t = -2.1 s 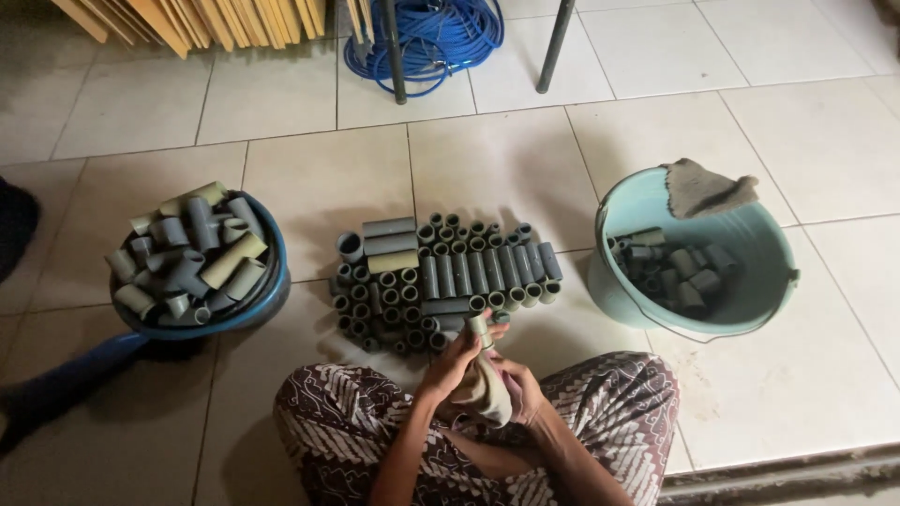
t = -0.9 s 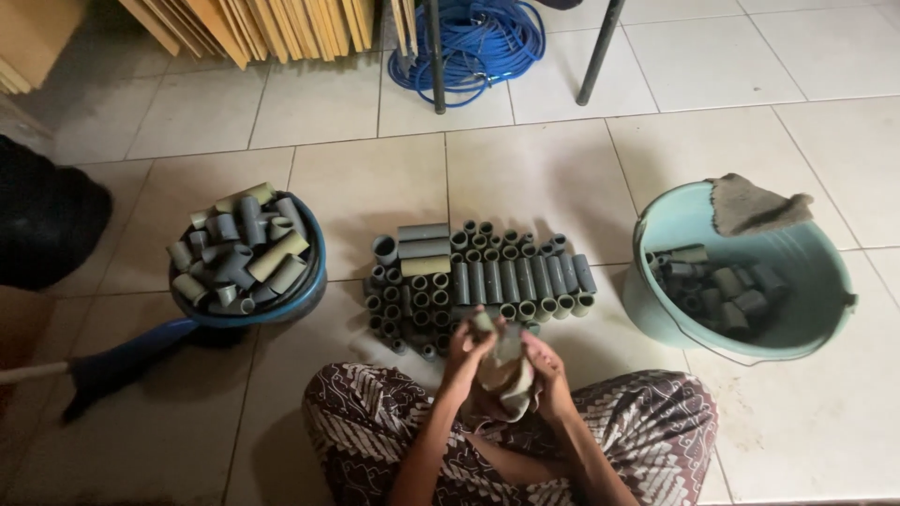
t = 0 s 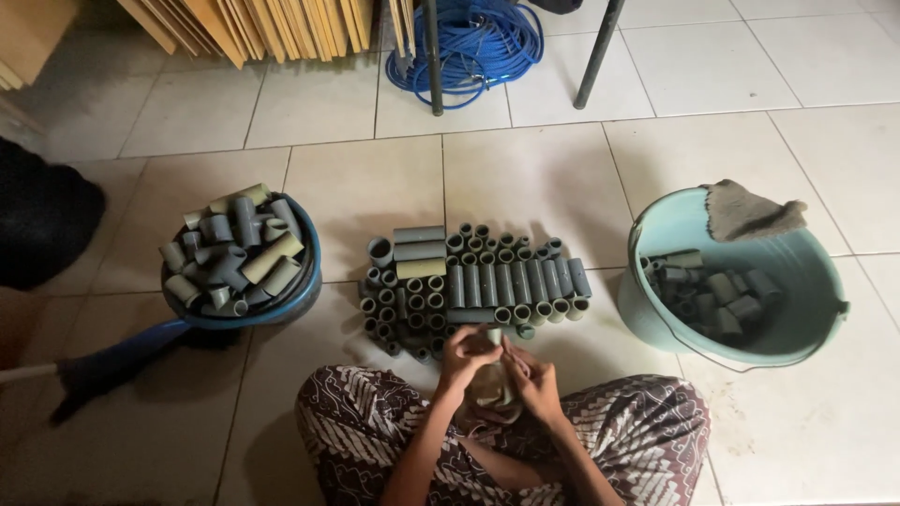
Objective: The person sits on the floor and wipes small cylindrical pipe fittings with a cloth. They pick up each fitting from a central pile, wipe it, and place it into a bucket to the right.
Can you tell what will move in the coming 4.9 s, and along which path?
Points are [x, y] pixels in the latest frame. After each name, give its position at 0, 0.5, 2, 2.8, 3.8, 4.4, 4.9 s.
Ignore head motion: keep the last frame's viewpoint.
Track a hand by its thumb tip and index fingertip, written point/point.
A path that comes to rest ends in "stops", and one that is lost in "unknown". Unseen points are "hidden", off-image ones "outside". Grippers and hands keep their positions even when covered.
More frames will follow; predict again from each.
beige and pink cloth: [494, 389] [498, 392] [496, 393] [502, 394] [498, 384] [526, 382] [533, 371]
pale green pipe fitting: [492, 339] [501, 343] [499, 344] [497, 343] [477, 333] [499, 249] [511, 221]
left hand: [501, 353]/[488, 332] [501, 349]/[486, 326] [502, 341]/[493, 332] [502, 330]/[502, 327] [489, 338]/[470, 318] [514, 257]/[503, 232] [516, 229]/[521, 215]
right hand: [504, 359]/[499, 341] [505, 354]/[502, 349] [509, 349]/[509, 336] [509, 351]/[498, 351] [509, 347]/[499, 353] [533, 362]/[524, 365] [540, 359]/[530, 367]

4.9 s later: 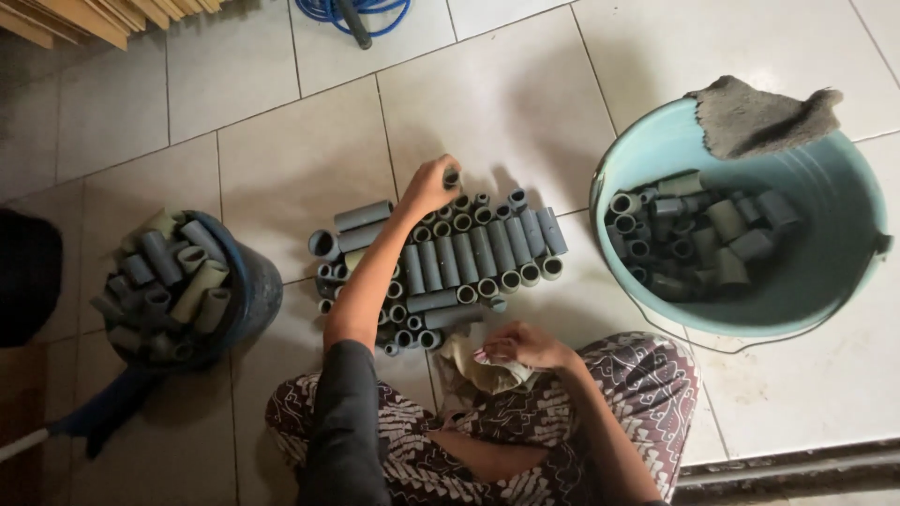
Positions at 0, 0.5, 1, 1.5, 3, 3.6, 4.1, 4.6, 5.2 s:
beige and pink cloth: [482, 363] [479, 358] [487, 353] [492, 355] [688, 473] [699, 478] [696, 496] outside outside
small gray pipe fitting: hidden hidden hidden hidden hidden hidden [720, 268] [467, 505] outside
left hand: [458, 188]/[460, 169] [448, 183]/[459, 180] [444, 182]/[457, 172] [436, 182]/[459, 169] [671, 282]/[695, 253] [653, 212]/[661, 205] [707, 290]/[741, 253] outside/[457, 475] outside
right hand: [487, 351]/[481, 356] [483, 343]/[476, 350] [488, 326]/[483, 328] [494, 321]/[486, 322] [647, 446]/[657, 439] [630, 418]/[640, 410] [679, 443]/[671, 429] outside/[501, 496] outside

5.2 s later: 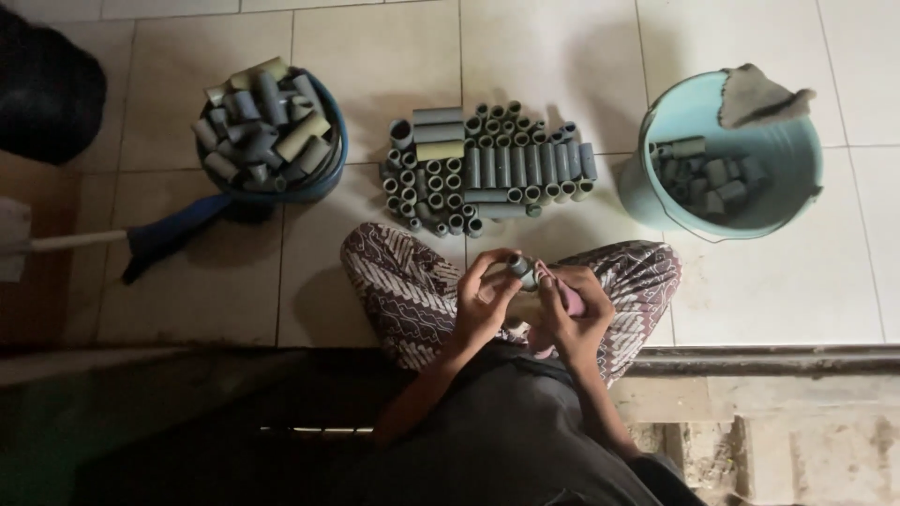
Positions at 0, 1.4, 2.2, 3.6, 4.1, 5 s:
beige and pink cloth: [553, 301] [535, 343] [547, 343] [523, 290] [525, 282] [523, 298]
small gray pipe fitting: [522, 270] [525, 270] [537, 270] [501, 243] [500, 252] [488, 269]
left hand: [524, 281]/[518, 253] [538, 287]/[540, 255] [537, 288]/[547, 257] [515, 258]/[519, 228] [510, 266]/[512, 237] [505, 277]/[489, 257]
right hand: [541, 278]/[548, 284] [542, 309]/[524, 289] [555, 300]/[544, 304] [512, 269]/[517, 269] [518, 268]/[517, 265] [505, 281]/[515, 266]

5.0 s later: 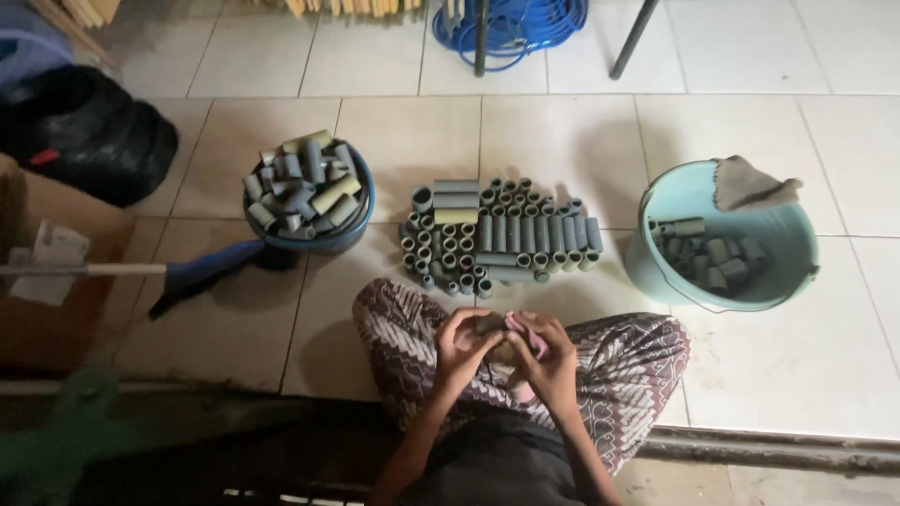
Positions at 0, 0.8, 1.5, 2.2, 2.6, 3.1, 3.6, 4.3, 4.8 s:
beige and pink cloth: [522, 353] [517, 360] [515, 335] [523, 348] [522, 346] [523, 343] [516, 348] [519, 342] [515, 337]
small gray pipe fitting: [491, 323] [494, 311] [504, 281] [520, 294] [512, 290] [515, 294] [523, 298] stops
left hand: [507, 333]/[493, 314] [512, 327]/[498, 291] [521, 289]/[512, 274] [528, 302]/[527, 281] [523, 302]/[510, 280] [527, 307]/[519, 287] [526, 307]/[527, 286] [527, 305]/[525, 284] [531, 300]/[522, 286]
right hand: [506, 335]/[515, 321] [515, 326]/[513, 323] [521, 295]/[514, 295] [534, 305]/[523, 312] [551, 301]/[549, 311] [532, 303]/[526, 299] [532, 311]/[528, 320] [535, 302]/[532, 300] [533, 295]/[533, 296]

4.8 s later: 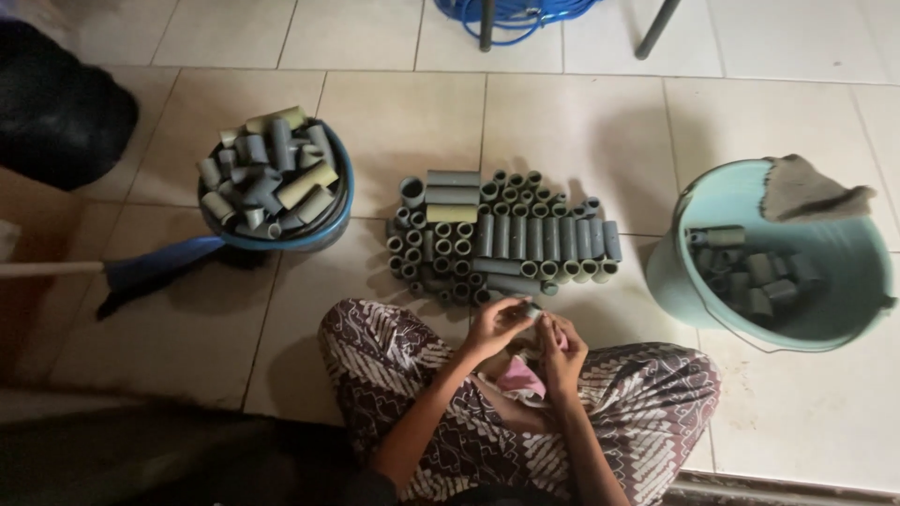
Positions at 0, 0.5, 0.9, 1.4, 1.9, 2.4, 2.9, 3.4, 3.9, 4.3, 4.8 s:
small gray pipe fitting: [530, 311] [522, 308] [539, 317] [534, 317] [518, 306] [510, 294] [524, 316] [518, 308] [519, 310] [506, 294] [381, 191]
left hand: [539, 322]/[529, 304] [530, 319]/[516, 305] [541, 327]/[537, 309] [537, 327]/[531, 300] [524, 312]/[517, 289] [510, 298]/[507, 278] [524, 328]/[520, 310] [523, 323]/[514, 305] [528, 319]/[515, 300] [514, 303]/[497, 279] [387, 193]/[384, 176]
right hand: [543, 317]/[542, 318] [525, 325]/[528, 320] [550, 317]/[548, 316] [547, 322]/[545, 320] [518, 331]/[507, 333] [558, 328]/[547, 332] [538, 326]/[531, 321] [528, 324]/[530, 323] [543, 320]/[539, 326] [533, 322]/[531, 332] [525, 320]/[524, 330]

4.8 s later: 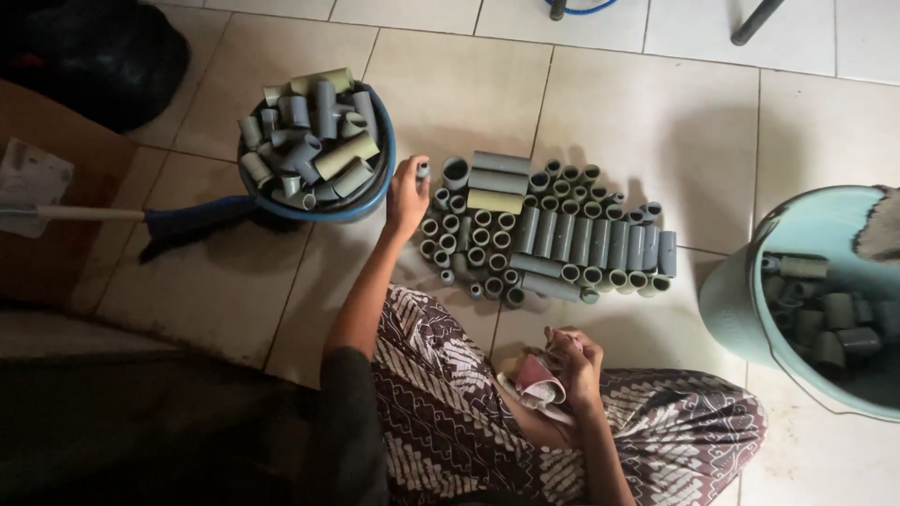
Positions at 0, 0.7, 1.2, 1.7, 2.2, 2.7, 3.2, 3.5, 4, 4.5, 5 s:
beige and pink cloth: [539, 377] [537, 374] [539, 379] [547, 381] [575, 387] [602, 366] [577, 347] [570, 341] [544, 358] [535, 369] [534, 373]
small gray pipe fitting: [422, 173] [430, 186] [429, 191] hidden hidden hidden hidden hidden [433, 201] stops
gray pipe fitting: hidden hidden hidden hidden hidden hidden outside [822, 324] [555, 316] [555, 329] [553, 327]
left hand: [428, 176]/[427, 158] [427, 176]/[434, 175] [420, 181]/[424, 175] [448, 179]/[445, 167] [617, 234]/[625, 222] [836, 372]/[864, 326] outside [816, 345]/[846, 292] [548, 318]/[539, 306] [563, 331]/[558, 325] [564, 336]/[556, 317]
right hand: [557, 331]/[554, 342] [562, 328]/[559, 339] [564, 333]/[561, 344] [571, 335]/[559, 325] [585, 340]/[578, 340] [596, 327]/[597, 339] [602, 319]/[590, 312] [617, 331]/[600, 329] [569, 332]/[566, 331] [551, 349]/[541, 335] [543, 345]/[533, 333]

